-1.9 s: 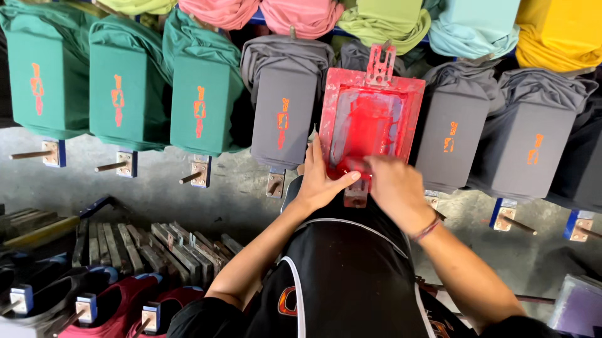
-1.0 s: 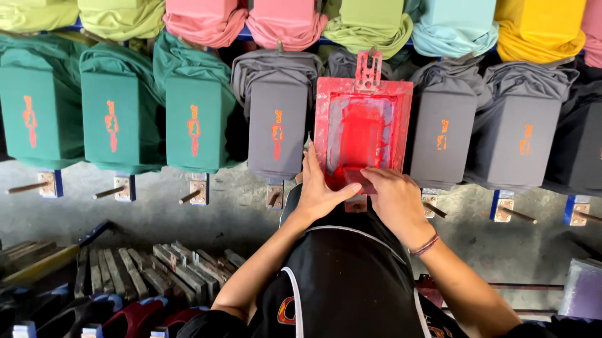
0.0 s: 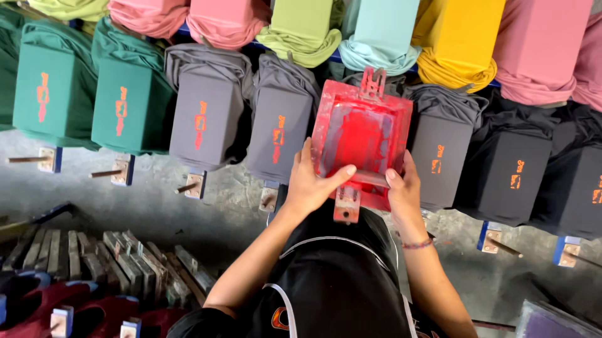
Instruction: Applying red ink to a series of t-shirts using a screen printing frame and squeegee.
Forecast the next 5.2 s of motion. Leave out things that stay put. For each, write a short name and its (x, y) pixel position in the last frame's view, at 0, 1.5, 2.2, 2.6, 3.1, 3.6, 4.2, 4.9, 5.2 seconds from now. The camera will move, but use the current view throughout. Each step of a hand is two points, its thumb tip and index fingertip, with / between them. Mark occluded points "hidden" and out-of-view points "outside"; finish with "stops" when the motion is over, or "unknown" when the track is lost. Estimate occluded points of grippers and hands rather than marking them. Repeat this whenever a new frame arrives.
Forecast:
red screen printing frame: (360, 144) (359, 148) (363, 148) (443, 170) (448, 165) (451, 164) stops
red ink-stained squeegee: (368, 178) (353, 174) (363, 191) (436, 203) (437, 201) (442, 204) (434, 200) (443, 171) (441, 204)
left hand: (352, 174)/(308, 141) (346, 197)/(308, 149) (353, 208)/(310, 151) (451, 201)/(390, 156) (451, 211)/(396, 165) (455, 209)/(397, 162) (451, 210)/(395, 163) (450, 216)/(396, 163) (454, 221)/(396, 162)
right hand: (389, 169)/(408, 150) (368, 181)/(358, 168) (376, 211)/(409, 160) (469, 198)/(486, 175) (463, 213)/(488, 175) (467, 211)/(490, 174) (449, 210)/(440, 196) (461, 183)/(450, 171) (442, 229)/(455, 192)

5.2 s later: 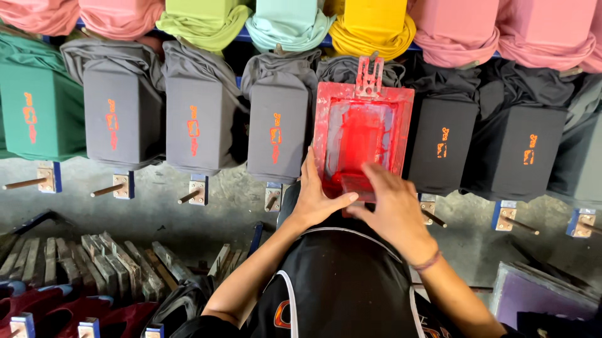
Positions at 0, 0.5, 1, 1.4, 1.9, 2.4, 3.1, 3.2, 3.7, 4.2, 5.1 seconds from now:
red screen printing frame: (361, 140) (396, 148) (462, 145) (460, 148) (466, 151) (469, 149) (462, 148) (476, 153) (563, 154) (554, 158) (580, 160)
red ink-stained squeegee: (356, 182) (391, 194) (459, 182) (452, 186) (446, 154) (454, 137) (457, 190) (467, 200) (538, 189) (542, 195) (544, 155)
left hand: (359, 199)/(309, 143) (393, 210)/(335, 148) (469, 189)/(403, 149) (464, 201)/(402, 156) (465, 207)/(402, 155) (467, 206)/(404, 152) (466, 211)/(406, 153) (484, 218)/(418, 154) outside/(516, 155) (552, 207)/(489, 165) (581, 216)/(508, 159)
right hand: (358, 207)/(368, 168) (424, 203)/(446, 156) (485, 176)/(498, 144) (481, 189)/(494, 151) (460, 174)/(451, 162) (470, 156)/(462, 142) (478, 208)/(503, 152) (499, 213)/(518, 154) (573, 186)/(585, 154) (561, 207)/(595, 161) (561, 173)/(550, 155)

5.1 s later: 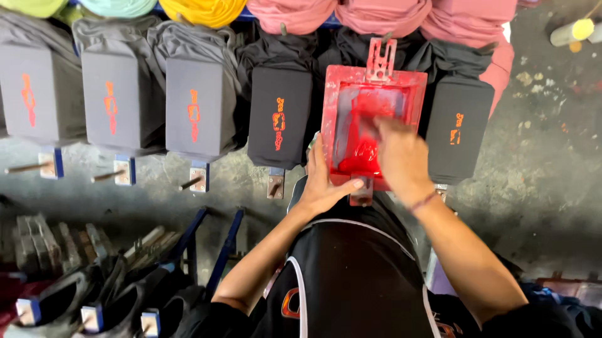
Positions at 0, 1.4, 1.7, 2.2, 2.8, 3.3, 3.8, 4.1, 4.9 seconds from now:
red screen printing frame: (372, 127) (474, 135) (471, 141) (478, 136) stops
red ink-stained squeegee: (370, 127) (464, 174) (462, 181) (460, 123) (490, 166) (492, 151) (456, 160) (450, 179) (457, 182)
left hand: (365, 183)/(318, 129) (478, 183)/(412, 142) (470, 188)/(411, 144) (463, 185)/(410, 142) (460, 180)/(411, 140) (457, 173)/(409, 140) (443, 167)/(410, 141) stops
right hand: (385, 145)/(376, 126) (495, 174)/(513, 135) (482, 187)/(517, 142) (473, 142)/(466, 129) (485, 180)/(504, 173) (484, 159)/(508, 149) (472, 157)/(459, 161) (454, 174)/(457, 179) (479, 183)/(457, 170)

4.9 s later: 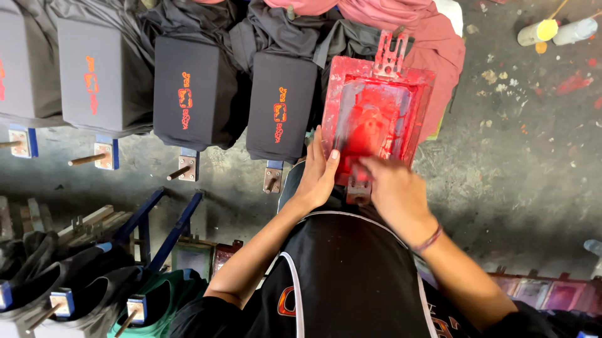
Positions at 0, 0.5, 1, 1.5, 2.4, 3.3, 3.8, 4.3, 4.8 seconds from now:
red ink-stained squeegee: (361, 171) (364, 139) (378, 117) (363, 169) (374, 174) (377, 159) (380, 152) (378, 149) (378, 113)
left hand: (336, 150)/(318, 125) (339, 150)/(318, 125) (349, 161)/(317, 126) (365, 186)/(317, 125) (373, 178)/(318, 128) (353, 158)/(320, 128) (351, 155)/(320, 130) stops
right hand: (381, 172)/(363, 158) (387, 152)/(369, 138) (392, 137)/(375, 118) (368, 191)/(369, 156) (396, 181)/(424, 130) (390, 171)/(384, 154) (391, 164)/(389, 152) (387, 163)/(387, 149) (387, 131)/(390, 120)

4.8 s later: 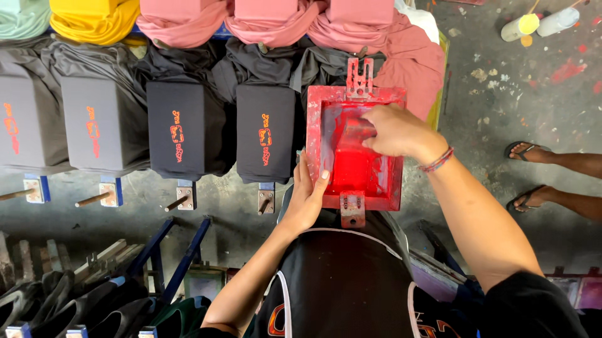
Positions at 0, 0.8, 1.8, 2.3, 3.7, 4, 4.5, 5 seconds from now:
red screen printing frame: (356, 148) (354, 148) (351, 151) (357, 149) (374, 163) (357, 161) (387, 177) (434, 213)
red ink-stained squeegee: (356, 131) (352, 173) (398, 126) (402, 165) (419, 176) (402, 166) (429, 200) (470, 252)
left hand: (328, 170)/(303, 153) (326, 169)/(302, 152) (319, 170)/(300, 153) (330, 173)/(299, 150) (335, 180)/(326, 157) (317, 180)/(308, 158) (334, 174)/(333, 156) (380, 190)/(385, 174)
right hand: (366, 146)/(368, 136) (371, 182)/(359, 167) (401, 133)/(406, 128) (401, 162)/(405, 170) (423, 172)/(426, 181) (410, 164)/(412, 167) (433, 201)/(431, 206) (474, 251)/(471, 258)

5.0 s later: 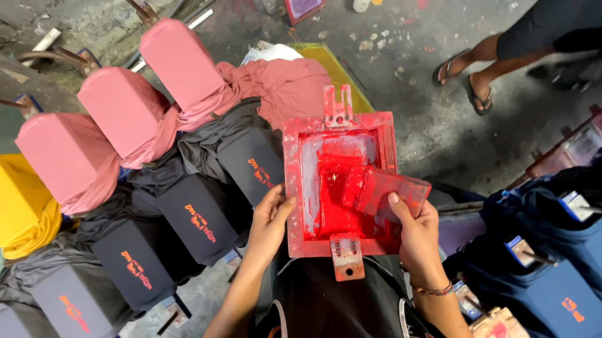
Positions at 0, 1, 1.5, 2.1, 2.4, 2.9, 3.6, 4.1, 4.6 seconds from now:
red screen printing frame: (341, 185) (344, 178) (391, 169) (493, 160) (544, 157) outside outside outside outside
red ink-stained squeegee: (387, 193) (389, 178) (437, 180) (525, 185) (577, 187) outside outside outside outside
left hand: (293, 199)/(291, 184) (302, 200)/(294, 185) (343, 179)/(336, 162) (462, 147)/(451, 132) (512, 140)/(489, 121) outside outside outside outside
right hand: (389, 190)/(391, 197) (394, 173)/(394, 178) (442, 177)/(442, 186) (536, 189)/(530, 186) (588, 193)/(580, 190) outside outside outside outside

